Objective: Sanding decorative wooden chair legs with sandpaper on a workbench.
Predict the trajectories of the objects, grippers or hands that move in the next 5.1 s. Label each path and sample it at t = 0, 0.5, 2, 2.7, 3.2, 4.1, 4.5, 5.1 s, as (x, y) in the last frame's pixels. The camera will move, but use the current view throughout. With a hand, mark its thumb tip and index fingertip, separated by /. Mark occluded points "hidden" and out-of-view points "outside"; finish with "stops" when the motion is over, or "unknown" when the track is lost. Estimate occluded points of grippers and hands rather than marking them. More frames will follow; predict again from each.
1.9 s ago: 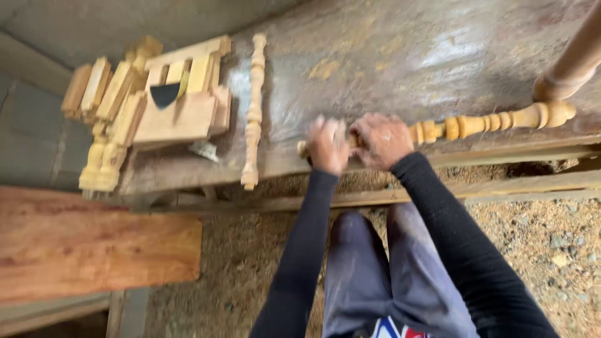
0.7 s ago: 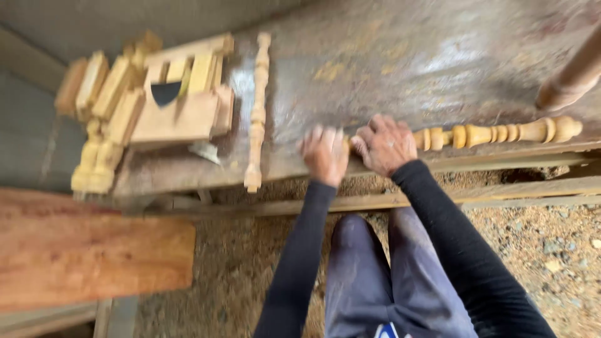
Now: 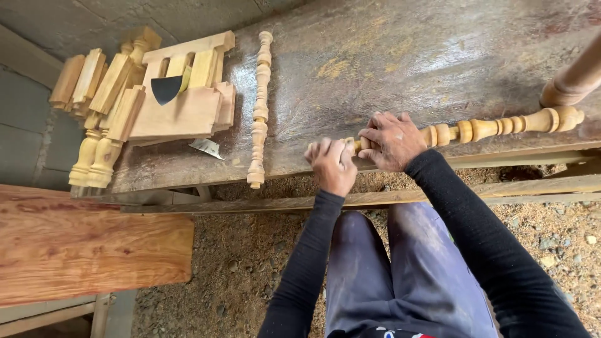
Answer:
folded gray sandpaper: (347, 143) (348, 126) (346, 127) (346, 140) (347, 136) (351, 120) (347, 119) (354, 139)
left hand: (349, 140)/(346, 147) (350, 128)/(346, 136) (348, 128)/(345, 131) (349, 139)/(348, 144) (348, 139)/(345, 145) (350, 125)/(343, 135) (348, 122)/(341, 131) (356, 140)/(351, 144)

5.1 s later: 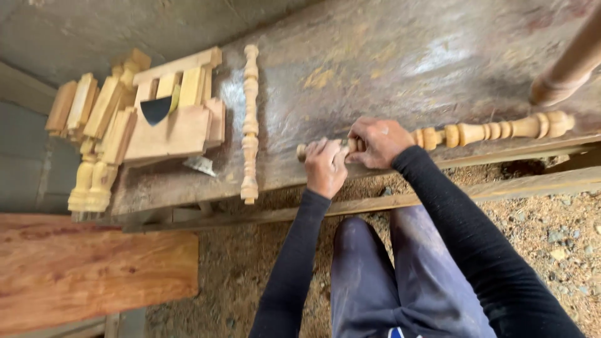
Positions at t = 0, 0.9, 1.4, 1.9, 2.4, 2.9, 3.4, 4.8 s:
turned wooden chair leg: (439, 136) (439, 141) (440, 139) (441, 144) (433, 137) (380, 223) (396, 261) (468, 306)
folded gray sandpaper: (342, 146) (342, 144) (334, 143) (329, 130) (313, 219) (306, 241) (336, 246) hidden
left hand: (344, 146)/(338, 151) (339, 142)/(337, 148) (333, 147)/(331, 145) (334, 134)/(328, 136) (310, 208)/(312, 211) (302, 230)/(304, 226) (346, 250)/(339, 222) (409, 322)/(412, 297)
right hand: (350, 161)/(356, 140) (357, 161)/(359, 138) (349, 158)/(353, 138) (350, 163)/(352, 141) (347, 163)/(349, 139) (363, 190)/(351, 187) (411, 257)/(380, 209) outside/(580, 285)

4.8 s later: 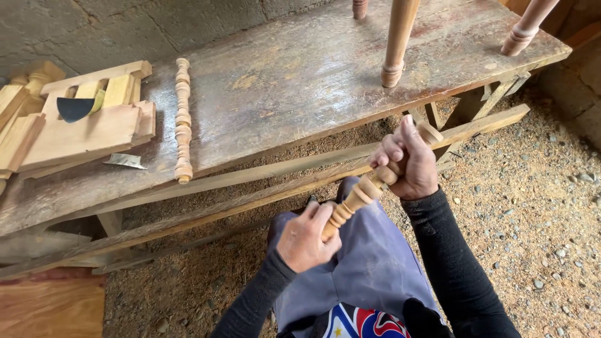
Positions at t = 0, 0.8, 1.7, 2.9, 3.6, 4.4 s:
turned wooden chair leg: (364, 192) (278, 148) (289, 98) (271, 108) (284, 116) (289, 113)
folded gray sandpaper: hidden hidden (293, 110) hidden (293, 139) (296, 145)
left hand: (335, 233)/(334, 211) (271, 143)/(283, 122) (297, 105)/(293, 106) (295, 114)/(296, 105) (290, 134)/(288, 134) (289, 141)/(291, 135)
right hand: (410, 118)/(405, 147) (355, 192)/(351, 175) (321, 117)/(327, 98) (310, 131)/(318, 124) (328, 135)/(324, 111) (333, 127)/(336, 108)

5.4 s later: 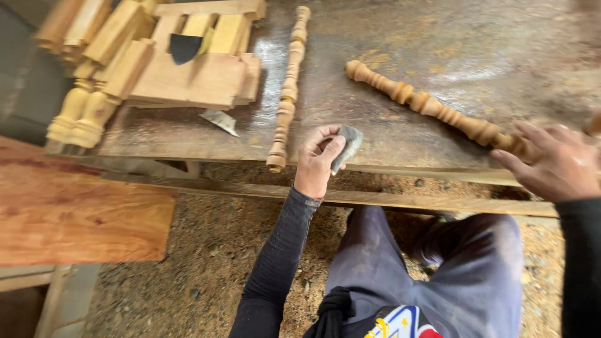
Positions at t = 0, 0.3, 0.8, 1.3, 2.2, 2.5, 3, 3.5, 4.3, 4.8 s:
turned wooden chair leg: (443, 113) (462, 110) (558, 93) (578, 98) (578, 98) (578, 98) (578, 98) (578, 98) (534, 129) (515, 164)
folded gray sandpaper: (347, 147) (395, 165) (423, 171) (485, 205) (519, 247) (535, 287) (540, 241) (565, 233) (503, 149) (479, 115)
left hand: (340, 137)/(345, 131) (388, 155)/(394, 153) (420, 160)/(422, 165) (478, 198)/(471, 190) (495, 254)/(501, 260) (499, 277)/(514, 265) (512, 230)/(517, 204) (510, 193)/(561, 209) (500, 66)/(504, 56) (486, 137)/(495, 119)
right hand: (500, 157)/(521, 124) (526, 159)/(542, 128) outside (497, 216)/(501, 198) (526, 256)/(549, 261) (507, 300)/(563, 279) (538, 239)/(528, 229) (539, 246)/(576, 240) (551, 217)/(567, 220) (529, 266)/(527, 277)

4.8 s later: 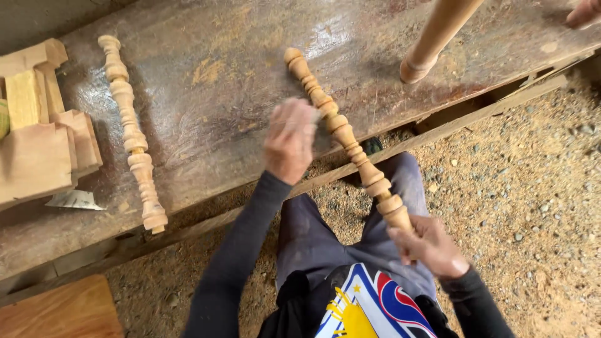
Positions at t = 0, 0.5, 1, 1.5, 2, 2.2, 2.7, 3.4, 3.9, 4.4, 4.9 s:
turned wooden chair leg: (352, 148) (346, 127) (367, 215) (350, 146) (341, 154) (378, 250) (345, 100) (355, 129) (341, 128) (367, 204) (362, 138)
folded gray sandpaper: (308, 116) (334, 181) hidden hidden hidden hidden hidden hidden hidden hidden hidden
left hand: (321, 134)/(322, 115) (307, 166)/(344, 152) (380, 309)/(403, 286) (369, 253)/(388, 244) (375, 149)/(373, 153) (403, 275)/(411, 262) (371, 86)/(367, 100) (389, 108)/(384, 116) (374, 96)/(362, 95) (360, 294)/(422, 182) (382, 122)/(359, 90)
right hand: (391, 229)/(395, 237) (373, 229)/(388, 228) (380, 299)/(363, 295) (379, 200)/(386, 197) (378, 228)/(388, 224) (368, 285)/(372, 277) (394, 201)/(409, 191) (383, 237)/(392, 231) (394, 205)/(404, 193) (384, 284)/(383, 269) (375, 209)/(391, 194)

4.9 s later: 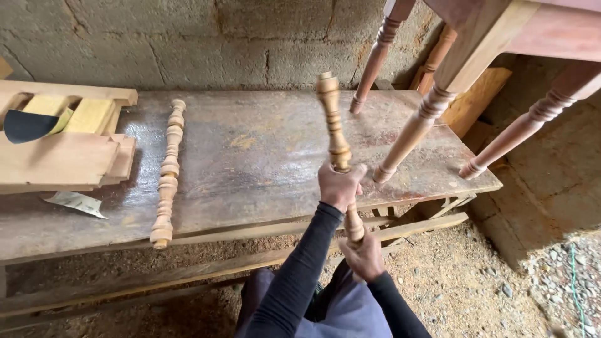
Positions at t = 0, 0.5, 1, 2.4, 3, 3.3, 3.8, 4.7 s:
turned wooden chair leg: (343, 178) (334, 172) (362, 187) (352, 188) (374, 214) (347, 197) (378, 193) (353, 214)
left hand: (357, 165)/(343, 151) (351, 150)/(332, 145) (382, 175)/(382, 141) (367, 171)/(361, 156) (371, 235)/(408, 198) (370, 210)/(357, 197) (408, 216)/(403, 188) (372, 222)/(367, 223)
right hand: (341, 246)/(353, 237) (346, 236)/(354, 231) (357, 278)/(355, 270) (357, 257)/(360, 258) (354, 320)/(345, 312) (351, 260)/(356, 253) (361, 269)/(363, 256) (342, 279)/(346, 275)

